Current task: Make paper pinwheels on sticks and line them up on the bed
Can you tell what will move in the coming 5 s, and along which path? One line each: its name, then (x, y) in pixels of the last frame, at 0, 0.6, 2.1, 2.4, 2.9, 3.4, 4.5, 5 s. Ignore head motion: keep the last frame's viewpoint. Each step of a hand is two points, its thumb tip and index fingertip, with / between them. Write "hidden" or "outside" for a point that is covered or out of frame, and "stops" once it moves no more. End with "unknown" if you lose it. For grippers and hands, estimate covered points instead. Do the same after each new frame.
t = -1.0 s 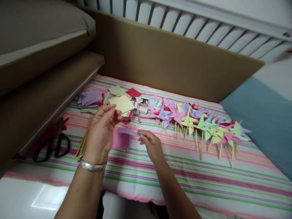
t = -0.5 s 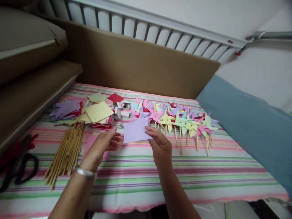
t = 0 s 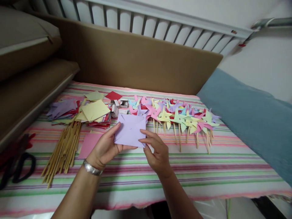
purple pinwheel paper: (131, 130) (134, 127) (137, 125) (129, 131) (125, 129) (131, 131) (131, 136) (136, 142)
left hand: (121, 124)/(130, 122) (115, 119)/(130, 118) (125, 128)/(128, 128) (124, 128)/(128, 126) (123, 130)/(123, 127) (129, 131)/(129, 129) (132, 138)/(129, 132) (137, 144)/(135, 139)
right hand: (146, 144)/(140, 142) (149, 141)/(142, 140) (148, 132)/(145, 130) (133, 141)/(128, 140) (129, 141)/(126, 141) (133, 138)/(132, 140) (135, 137)/(138, 133) (137, 143)/(138, 131)

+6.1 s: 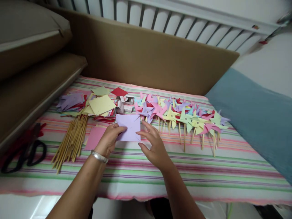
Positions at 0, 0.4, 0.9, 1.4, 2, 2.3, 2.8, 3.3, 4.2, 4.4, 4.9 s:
purple pinwheel paper: (129, 128) (132, 130) (137, 134) (138, 136) (143, 149) (144, 148) (147, 135) (138, 133) (134, 132) (137, 134) (138, 134)
left hand: (129, 128)/(127, 129) (133, 131)/(132, 130) (140, 136)/(139, 134) (140, 138)/(140, 136) (141, 151)/(144, 152) (142, 149)/(143, 148) (148, 136)/(148, 136) (138, 131)/(137, 130) (135, 131)/(133, 131) (138, 134)/(137, 134) (140, 136)/(140, 135)
right hand: (142, 142)/(137, 134) (139, 139)/(137, 139) (140, 137)/(140, 138) (140, 138)/(140, 138) (144, 149)/(142, 130) (145, 147)/(143, 128) (149, 132)/(156, 121) (145, 133)/(150, 122) (138, 139)/(136, 140) (140, 138)/(138, 138) (141, 137)/(141, 138)

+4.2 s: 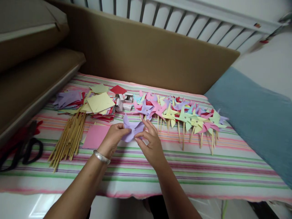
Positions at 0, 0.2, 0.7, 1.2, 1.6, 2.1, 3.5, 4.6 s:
purple pinwheel paper: (133, 130) (136, 132) (137, 132) (137, 135) (141, 146) (146, 134) (128, 127) (137, 133)
left hand: (133, 129)/(131, 129) (137, 133)/(136, 132) (139, 135)/(138, 134) (138, 137)/(136, 137) (139, 146)/(139, 147) (145, 136)/(145, 133) (130, 127)/(129, 126) (140, 135)/(140, 132)
right hand: (137, 138)/(134, 138) (138, 136)/(137, 137) (140, 136)/(139, 137) (141, 137)/(140, 134) (143, 145)/(139, 131) (147, 133)/(150, 126) (137, 138)/(135, 136) (141, 134)/(141, 135)

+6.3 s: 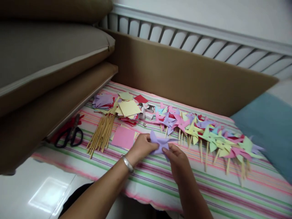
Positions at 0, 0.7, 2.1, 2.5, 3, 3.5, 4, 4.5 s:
purple pinwheel paper: (160, 144) (115, 112) (121, 114) (125, 116) (127, 116) (128, 115) (128, 116) (137, 127)
small metal pin: hidden hidden (143, 141) (144, 140) (145, 138) (147, 137) (144, 134) (156, 138)
left hand: (157, 144)/(159, 141) (115, 113)/(112, 112) (122, 116)/(119, 114) (126, 117)/(123, 115) (129, 117)/(126, 114) (129, 117)/(126, 114) (129, 117)/(126, 116) (139, 127)/(137, 125)
right hand: (164, 147)/(162, 144) (145, 127)/(144, 124) (145, 144)/(142, 141) (147, 142)/(143, 142) (147, 141)/(143, 139) (149, 138)/(145, 137) (147, 135)/(143, 134) (156, 138)/(154, 138)

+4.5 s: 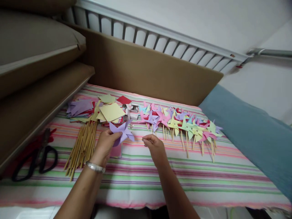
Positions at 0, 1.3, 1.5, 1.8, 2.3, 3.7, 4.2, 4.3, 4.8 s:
purple pinwheel paper: (122, 132) (142, 136) (143, 138) (144, 138) (145, 139) (154, 146) (143, 141) (145, 140) (141, 133)
left hand: (124, 132)/(122, 130) (147, 138)/(144, 135) (146, 139)/(145, 137) (147, 140)/(147, 138) (147, 141)/(146, 139) (155, 149)/(154, 145) (146, 144)/(146, 140) (145, 142)/(146, 138) (144, 133)/(141, 130)
right hand: (143, 139)/(142, 139) (146, 139)/(145, 138) (147, 140)/(147, 139) stops

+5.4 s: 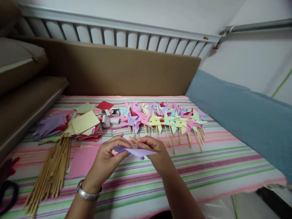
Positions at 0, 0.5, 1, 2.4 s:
thin wooden stick: (137, 143) (134, 146) (135, 146) (134, 149)
right hand: (138, 143)/(135, 144) (135, 147)/(130, 144) stops

